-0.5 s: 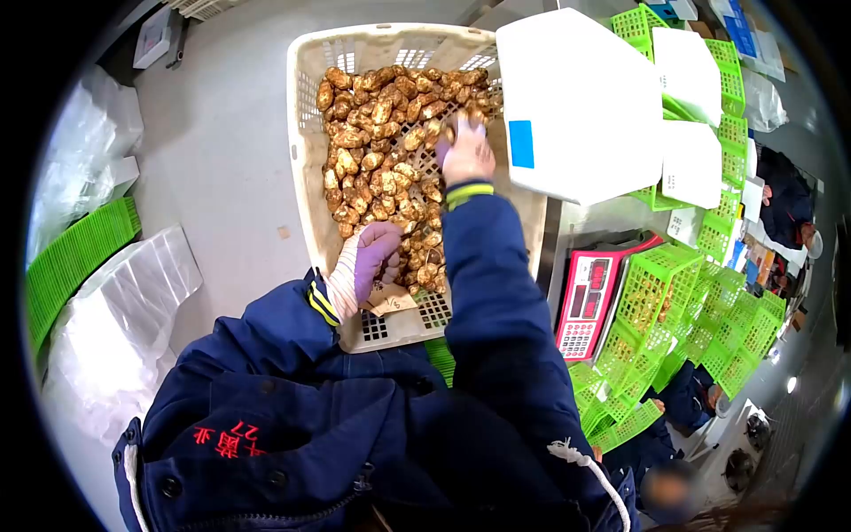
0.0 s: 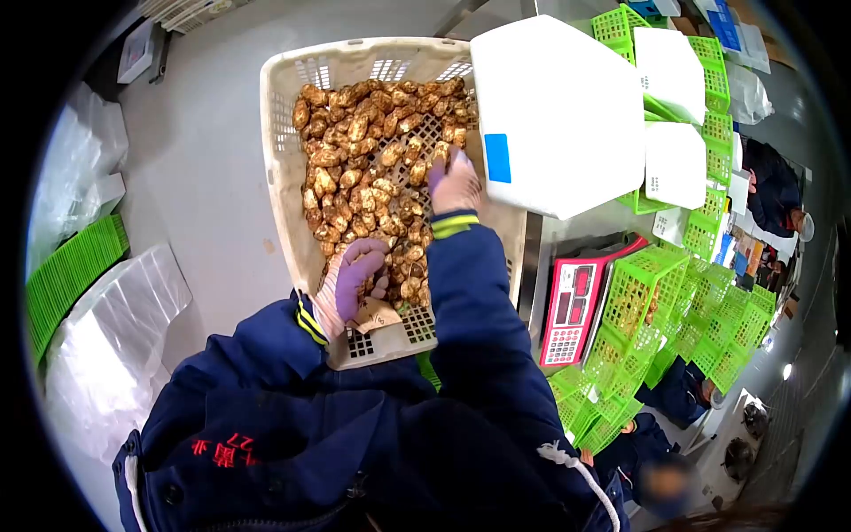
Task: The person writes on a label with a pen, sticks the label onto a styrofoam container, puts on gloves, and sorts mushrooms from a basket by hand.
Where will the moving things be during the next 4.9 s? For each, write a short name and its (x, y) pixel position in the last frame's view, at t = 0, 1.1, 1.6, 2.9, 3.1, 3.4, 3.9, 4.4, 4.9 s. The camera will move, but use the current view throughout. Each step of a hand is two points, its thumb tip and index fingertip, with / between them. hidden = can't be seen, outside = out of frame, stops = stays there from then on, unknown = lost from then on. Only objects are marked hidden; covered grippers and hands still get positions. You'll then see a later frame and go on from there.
handful of brown mushrooms: hidden hidden (371, 246) (433, 268) (601, 320) (679, 362) hidden hidden hidden
small bunch of brown mushrooms: hidden hidden hidden (467, 292) (502, 345) (553, 391) (553, 399) (511, 406) (479, 414)
left hand: (381, 270)/(386, 256) (379, 251)/(380, 242) (388, 257)/(385, 240) (446, 277)/(444, 263) (607, 331)/(610, 305) (678, 373)/(689, 345) (564, 406)/(562, 400) (517, 411)/(519, 408) (489, 415)/(487, 407)
right hand: (443, 159)/(455, 153) (413, 174)/(422, 173) (427, 171)/(443, 167) (461, 310)/(455, 295) (496, 365)/(491, 348) (547, 404)/(540, 391) (538, 402)/(555, 382) (499, 412)/(501, 403) (536, 493)/(541, 492)

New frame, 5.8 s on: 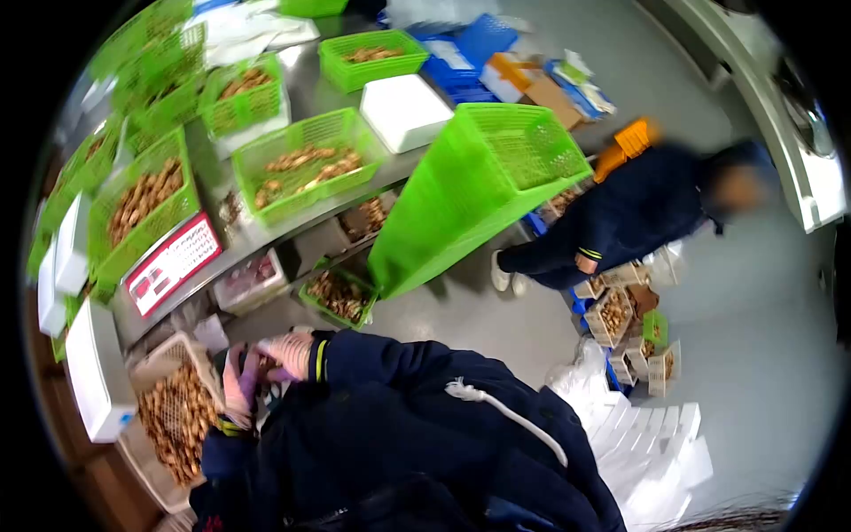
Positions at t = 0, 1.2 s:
left hand: (252, 350)/(253, 348) (215, 391)/(220, 383)
right hand: (276, 377)/(262, 352) (161, 200)/(168, 209)

